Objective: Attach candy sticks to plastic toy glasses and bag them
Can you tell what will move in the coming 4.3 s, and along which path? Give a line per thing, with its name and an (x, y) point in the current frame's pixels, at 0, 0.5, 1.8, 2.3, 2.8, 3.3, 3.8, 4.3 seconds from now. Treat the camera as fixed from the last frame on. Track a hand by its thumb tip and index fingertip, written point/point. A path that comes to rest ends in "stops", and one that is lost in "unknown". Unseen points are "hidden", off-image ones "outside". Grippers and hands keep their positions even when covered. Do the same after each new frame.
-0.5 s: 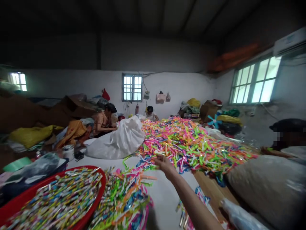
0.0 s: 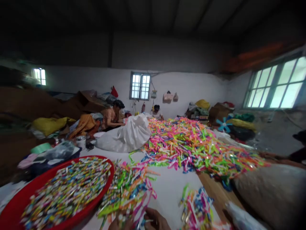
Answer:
blue toy glasses: (139, 224) (139, 224) (139, 224) (139, 224) outside outside outside outside

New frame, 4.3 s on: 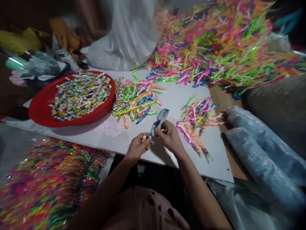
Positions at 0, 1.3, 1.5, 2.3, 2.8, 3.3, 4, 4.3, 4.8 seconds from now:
blue toy glasses: (159, 123) (202, 110) (208, 109) stops
blue toy glasses: (143, 115) (143, 115) (143, 115) (144, 119) (163, 114) (163, 115) (162, 127) (159, 133) hidden
bunch of candy sticks: (145, 137) (149, 136) (138, 130) (142, 128) (146, 126) (148, 131) (146, 141) (143, 147) hidden
left hand: (152, 136)/(151, 137) (155, 136)/(149, 127) (143, 129)/(142, 124) (139, 115)/(136, 110) (155, 129)/(153, 124) (151, 131)/(152, 128) (149, 142)/(149, 139) (149, 146)/(150, 146) (123, 105)/(127, 104)
right hand: (157, 127)/(157, 126) (179, 119)/(179, 113) (176, 120)/(177, 119) (153, 113)/(149, 114) (157, 121)/(156, 124) (158, 123)/(160, 126) (154, 134)/(154, 138) (150, 139)/(149, 141) (154, 116)/(154, 110)

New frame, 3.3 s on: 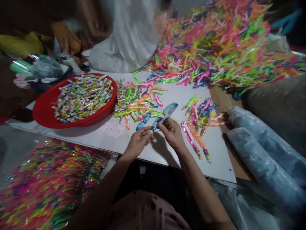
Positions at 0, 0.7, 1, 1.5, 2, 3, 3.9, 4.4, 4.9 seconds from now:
blue toy glasses: (164, 116) (163, 128) (160, 134) hidden hidden hidden hidden hidden hidden
lime green toy glasses: hidden hidden hidden hidden hidden hidden hidden (127, 117) (130, 109)
bunch of candy sticks: (150, 132) (148, 142) (145, 148) hidden hidden hidden hidden hidden hidden
bunch of candy sticks: hidden hidden hidden hidden hidden (126, 108) (123, 108) (135, 125) (123, 127)
left hand: (153, 132)/(153, 129) (151, 143)/(151, 140) (151, 147)/(152, 147) (124, 107)/(128, 105) (135, 109)/(134, 107) (121, 113)/(129, 111) (121, 112)/(125, 112) (142, 121)/(142, 123) (128, 127)/(125, 124)
right hand: (159, 124)/(161, 127) (156, 135)/(156, 139) (151, 139)/(151, 142) (155, 117)/(155, 111) (147, 121)/(146, 117) (133, 112)/(132, 111) (129, 109)/(128, 110) (135, 134)/(138, 131) (137, 114)/(137, 115)

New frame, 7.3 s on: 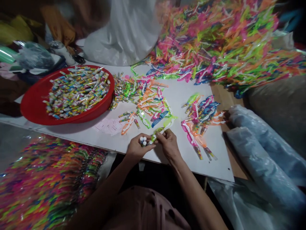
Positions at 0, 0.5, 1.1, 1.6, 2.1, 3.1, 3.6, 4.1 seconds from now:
blue toy glasses: (159, 118) (159, 118) (159, 118) (159, 118) (159, 118) (159, 118) (155, 121) (163, 113)
lime green toy glasses: (163, 127) (161, 127) (166, 128) (217, 111) (213, 115) stops
lime green toy glasses: (168, 107) (168, 107) (168, 107) (168, 107) (170, 105) (166, 126) hidden hidden
bunch of candy sticks: (144, 141) (146, 140) (146, 143) (146, 133) (146, 128) (146, 139) (151, 135) (140, 131)
left hand: (156, 146)/(151, 140) (155, 144)/(150, 139) (155, 145)/(153, 146) (159, 134)/(155, 134) (153, 128)/(152, 127) (154, 139)/(154, 139) (156, 135)/(155, 133) (148, 130)/(146, 130)
right hand: (155, 132)/(159, 133) (155, 131)/(158, 133) (158, 133)/(160, 136) (202, 112)/(206, 113) (173, 110)/(174, 109) (157, 129)/(160, 132) (163, 115)/(160, 114) (151, 119)/(155, 123)

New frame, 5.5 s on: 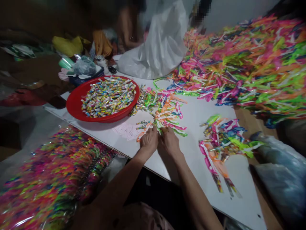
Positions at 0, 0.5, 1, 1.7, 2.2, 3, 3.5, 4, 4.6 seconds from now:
orange toy glasses: hidden hidden hidden hidden (165, 115) (165, 117) (171, 141) (179, 132) (178, 145)
bunch of candy sticks: (142, 125) (140, 125) (143, 121) (146, 116) (148, 120) (150, 128) (150, 142) (155, 147) (157, 154)
left hand: (156, 136)/(155, 129) (143, 126)/(143, 123) (145, 123)/(144, 120) (151, 113)/(150, 117) (163, 149)/(165, 143) (157, 126)/(156, 129) (159, 142)/(156, 140) (165, 152)/(162, 151) (169, 159)/(166, 159)
right hand: (161, 136)/(160, 131) (161, 138)/(159, 136) (157, 125)/(155, 123) (148, 117)/(149, 115) (149, 151)/(148, 137) (170, 115)/(169, 114) (169, 145)/(169, 146) (169, 138)/(170, 138) (169, 148)/(169, 150)

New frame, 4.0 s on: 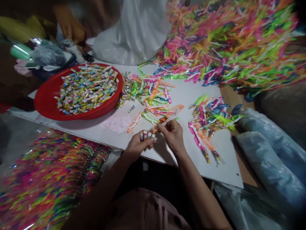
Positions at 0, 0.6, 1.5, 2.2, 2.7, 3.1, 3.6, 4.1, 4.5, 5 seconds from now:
orange toy glasses: (168, 118) (168, 130) (227, 133) stops
orange toy glasses: (134, 122) (134, 122) (137, 124) (137, 130) (148, 127) (160, 127) (161, 131) (166, 131) (200, 121) hidden
pink toy glasses: (166, 113) (166, 113) (166, 113) (166, 113) (166, 113) (166, 113) (166, 113) (166, 113) (166, 113) (159, 115)
bunch of candy sticks: (146, 135) (149, 143) (130, 133) (120, 138) (133, 141) (145, 142) (144, 145) (150, 144) (159, 137) (149, 120)
left hand: (155, 139)/(153, 138) (160, 145)/(158, 146) (133, 133)/(131, 131) (127, 138)/(127, 135) (142, 140)/(141, 141) (154, 146)/(149, 143) (154, 146)/(150, 145) (159, 144)/(156, 144) (167, 134)/(168, 137) (158, 118)/(155, 119)
right hand: (158, 125)/(160, 125) (159, 135)/(160, 136) (139, 125)/(139, 125) (144, 135)/(146, 134) (146, 130)/(148, 131) (153, 132)/(155, 131) (154, 134)/(157, 134) (159, 137)/(161, 139) (196, 123)/(199, 125) (166, 120)/(166, 118)

